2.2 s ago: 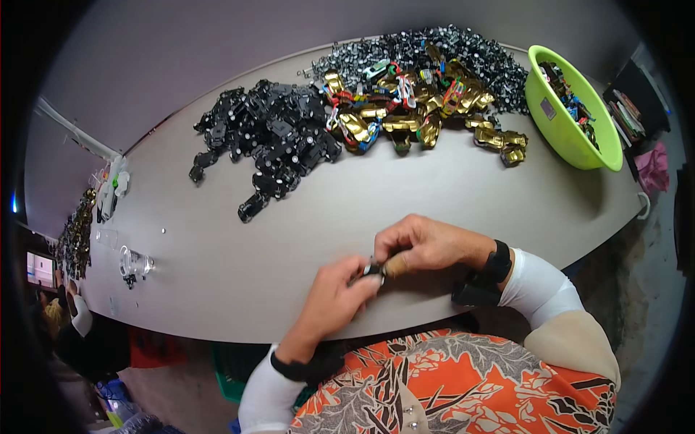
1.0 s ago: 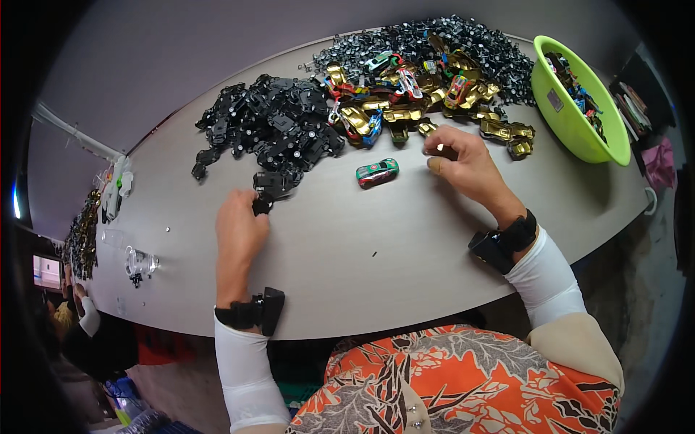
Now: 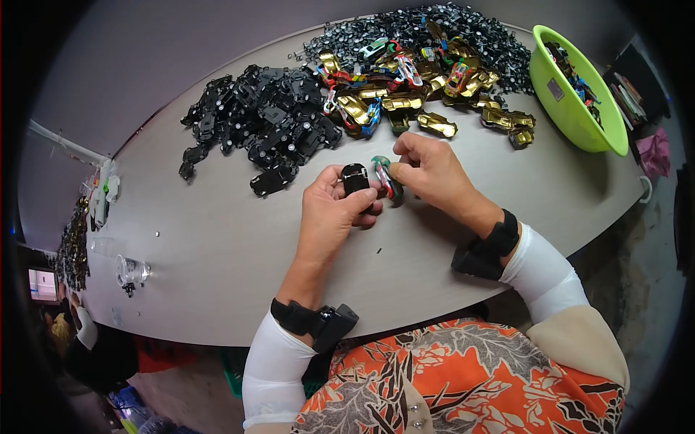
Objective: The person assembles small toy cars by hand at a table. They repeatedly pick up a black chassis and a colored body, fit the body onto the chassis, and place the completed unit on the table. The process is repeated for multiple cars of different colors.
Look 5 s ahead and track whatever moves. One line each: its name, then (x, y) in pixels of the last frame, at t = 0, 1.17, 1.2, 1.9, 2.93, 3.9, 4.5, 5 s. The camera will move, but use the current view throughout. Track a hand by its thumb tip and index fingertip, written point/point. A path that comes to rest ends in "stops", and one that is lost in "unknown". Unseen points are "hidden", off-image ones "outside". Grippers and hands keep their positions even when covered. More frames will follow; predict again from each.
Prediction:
green and red car body: (388, 180) (402, 171) (402, 172) (397, 177) (401, 180) (401, 196) (399, 195) (400, 201)
black car chassis: (356, 182) (371, 193) (372, 193) (374, 191) (400, 197) (390, 202) (390, 196) (390, 204)
left hand: (376, 188)/(364, 174) (373, 196)/(372, 162) (372, 196)/(370, 160) (375, 200)/(367, 153) (398, 195)/(399, 166) (392, 216)/(396, 183) (385, 207)/(389, 184) (390, 216)/(389, 194)
right hand: (396, 169)/(400, 158) (402, 187)/(397, 154) (404, 186)/(398, 152) (401, 199)/(400, 169) (410, 192)/(404, 167) (407, 213)/(403, 194) (406, 205)/(407, 194) (408, 213)/(408, 188)

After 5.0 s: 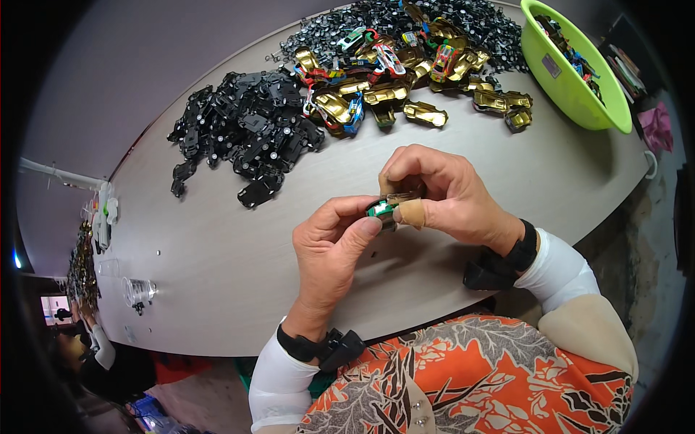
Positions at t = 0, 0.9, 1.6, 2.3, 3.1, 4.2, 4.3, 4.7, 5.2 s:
green and red car body: (381, 210) (381, 218) (378, 220) (391, 231) (388, 218) hidden hidden (379, 228) (380, 208)
black car chassis: (375, 210) (375, 226) (377, 234) (378, 243) (375, 232) (379, 226) (375, 230) (357, 207) (378, 220)
small metal hand tool: (403, 197) (410, 194) (399, 208) (410, 200) (402, 219) (397, 223) (392, 226) (396, 214) (406, 206)
left hand: (378, 221)/(376, 198) (368, 206)/(378, 187) (383, 228)/(374, 201) (388, 236)/(398, 217) (403, 252)/(389, 226) (397, 240)/(386, 232) (391, 240)/(381, 233) (369, 210)/(356, 184) (386, 225)/(387, 211)
right hand: (395, 219)/(394, 191) (394, 208)/(390, 178) (398, 220)/(397, 194) (405, 225)/(387, 176) (407, 227)/(407, 220) (406, 220)/(401, 218) (402, 222)/(396, 220) (403, 223)/(391, 217) (414, 217)/(415, 210)

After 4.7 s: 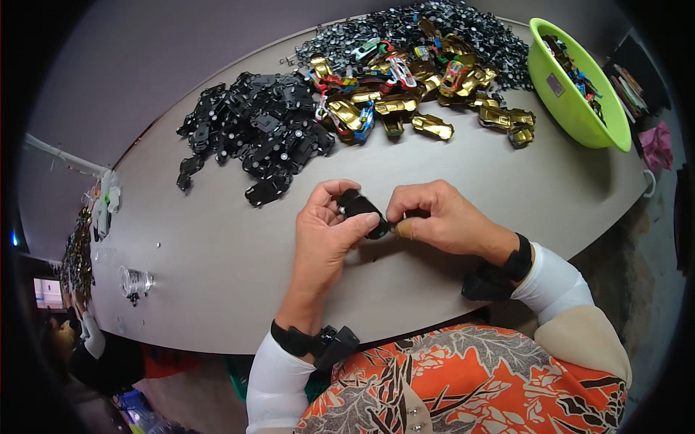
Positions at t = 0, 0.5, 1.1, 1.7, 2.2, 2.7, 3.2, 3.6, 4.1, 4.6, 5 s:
green and red car body: (382, 234) (385, 215) (325, 308) (284, 366) hidden hidden hidden hidden hidden hidden hidden
black car chassis: (363, 213) (382, 226) (381, 235) (283, 372) hidden hidden hidden hidden hidden hidden hidden
yellow and blue car body with gold inside: (433, 127) (433, 127) (433, 127) (431, 127) (408, 186) (408, 192) (399, 206) (386, 214) (384, 208) (401, 189) (400, 191)
black car chassis: (267, 190) (267, 190) (267, 190) (267, 190) (267, 190) (279, 196) (354, 202) (355, 205) (361, 200) (363, 202) (366, 202)
small metal hand tool: (400, 221) (410, 214) hidden hidden hidden (447, 158) (433, 174) (421, 187) hidden hidden hidden
left hand: (374, 216)/(363, 191) (390, 231)/(391, 218) (395, 245)/(394, 237) (287, 373)/(286, 364) (257, 318)/(254, 302) (276, 212)/(267, 184) (347, 205)/(357, 182) (352, 211)/(349, 182) (363, 212)/(358, 175) (365, 213)/(357, 171) (369, 215)/(358, 170)
right hand: (406, 231)/(395, 224) (417, 224)/(419, 218) (404, 231)/(400, 225) (449, 131)/(443, 111) (424, 187)/(406, 174) (434, 167)/(435, 150) (415, 199)/(395, 192) (420, 192)/(420, 184) (389, 217)/(390, 200) (403, 196)/(400, 162) (402, 201)/(402, 167)

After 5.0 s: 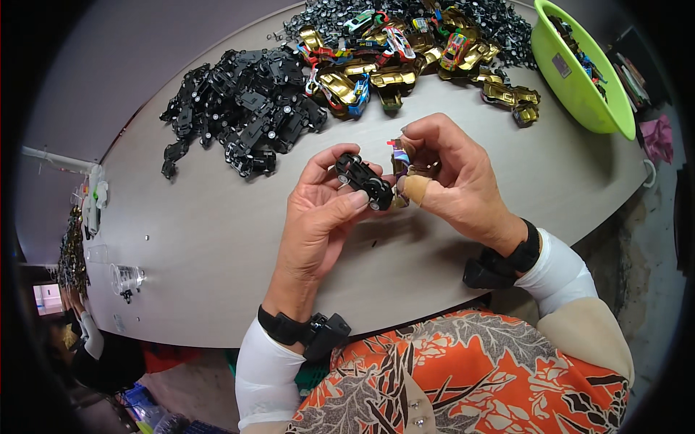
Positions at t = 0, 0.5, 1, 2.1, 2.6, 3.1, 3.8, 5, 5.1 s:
yellow and blue car body with gold inside: (401, 169) (382, 176) (385, 187) (389, 194) (388, 198) (381, 208) (379, 224) hidden hidden
black car chassis: (364, 181) (374, 189) (377, 192) (384, 201) (373, 207) (375, 217) (362, 196) (377, 218) (375, 219)
small metal hand tool: hidden (409, 187) (409, 193) (412, 190) (413, 191) (399, 214) (401, 216) (399, 212) (399, 195)
left hand: (366, 196)/(354, 146) (380, 207)/(371, 156) (383, 207)/(378, 161) (387, 206)/(394, 170) (391, 219)/(388, 191) (396, 227)/(393, 208) (371, 195)/(360, 175) (390, 226)/(394, 217) (385, 227)/(389, 215)
right hand: (403, 179)/(403, 142) (400, 196)/(391, 159) (402, 201)/(387, 177) (400, 204)/(399, 181) (420, 195)/(416, 193) (407, 212)/(399, 206) (411, 219)/(397, 213) (404, 216)/(399, 213) (407, 200)/(397, 195)

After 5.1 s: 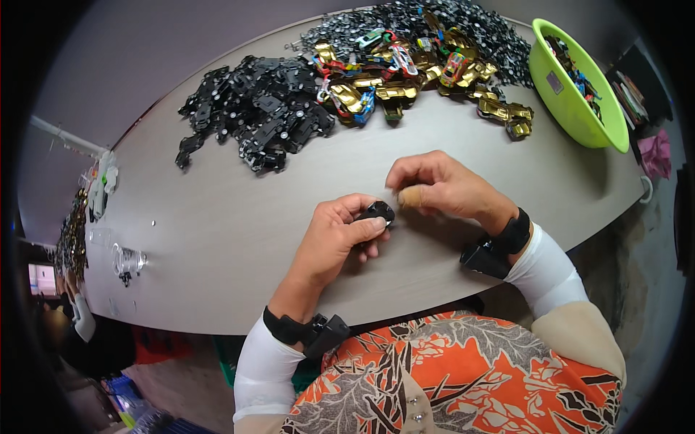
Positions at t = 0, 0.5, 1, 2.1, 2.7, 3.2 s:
black car chassis: (375, 215) (268, 351) hidden hidden hidden hidden
green multicolored car body with gold inside: (393, 112) (393, 112) (404, 154) (369, 180) (382, 162) (386, 160)
black car chassis: hidden hidden hidden (359, 186) (360, 170) (357, 174)
left hand: (383, 223)/(388, 214) (275, 354)/(271, 336) (258, 311)/(259, 295) (351, 176)/(354, 154) (365, 177)/(360, 152) (354, 176)/(353, 145)
right hand: (405, 199)/(396, 196) (419, 110)/(420, 104) (420, 140)/(424, 130) (385, 193)/(377, 175) (389, 175)/(384, 158) (394, 174)/(394, 133)

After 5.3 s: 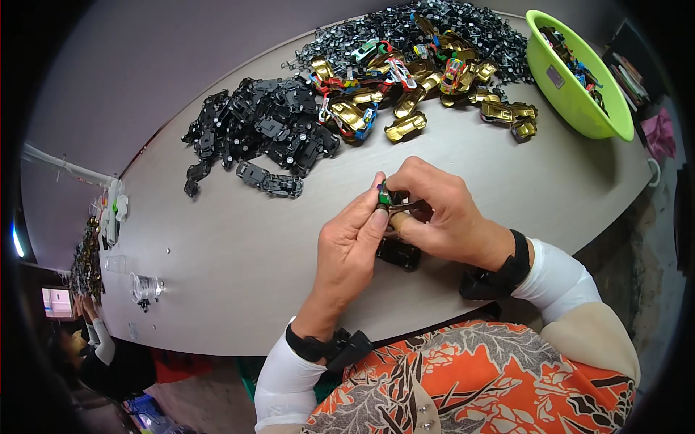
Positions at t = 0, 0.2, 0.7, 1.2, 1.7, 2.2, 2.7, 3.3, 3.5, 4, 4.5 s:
green multicolored car body with gold inside: (384, 199) (386, 199) (394, 214) (378, 210) (366, 196) (373, 214) (381, 231) hidden hidden hidden hidden
black car chassis: (381, 209) (381, 208) (382, 223) (374, 219) (371, 217) (385, 226) (370, 239) hidden hidden hidden hidden
black car chassis: (399, 254) (399, 254) (399, 254) (399, 254) (399, 254) (399, 254) (399, 254) (399, 254) (399, 254) (386, 233) (358, 224)
yellow patterned car body with gold inside: (405, 128) (405, 128) (405, 128) (405, 128) (405, 128) (405, 128) (405, 128) (406, 130) (409, 139) (413, 177) (415, 175)
left hand: (381, 212)/(383, 181) (381, 214)/(379, 181) (393, 228)/(394, 216) (389, 224)/(392, 206) (379, 210)/(378, 195) (399, 233)/(402, 219) (377, 245)/(376, 234) (297, 377)/(287, 368) (326, 348)/(323, 335) (371, 246)/(371, 224) (356, 234)/(357, 210)
right hand: (396, 214)/(386, 188) (394, 212)/(387, 190) (411, 221)/(410, 217) (405, 216)/(395, 208) (414, 197)/(405, 190) (412, 222)/(405, 217) (399, 230)/(386, 223) (424, 127)/(411, 116) (423, 143)/(411, 130) (425, 170)/(419, 162) (435, 177)/(422, 167)

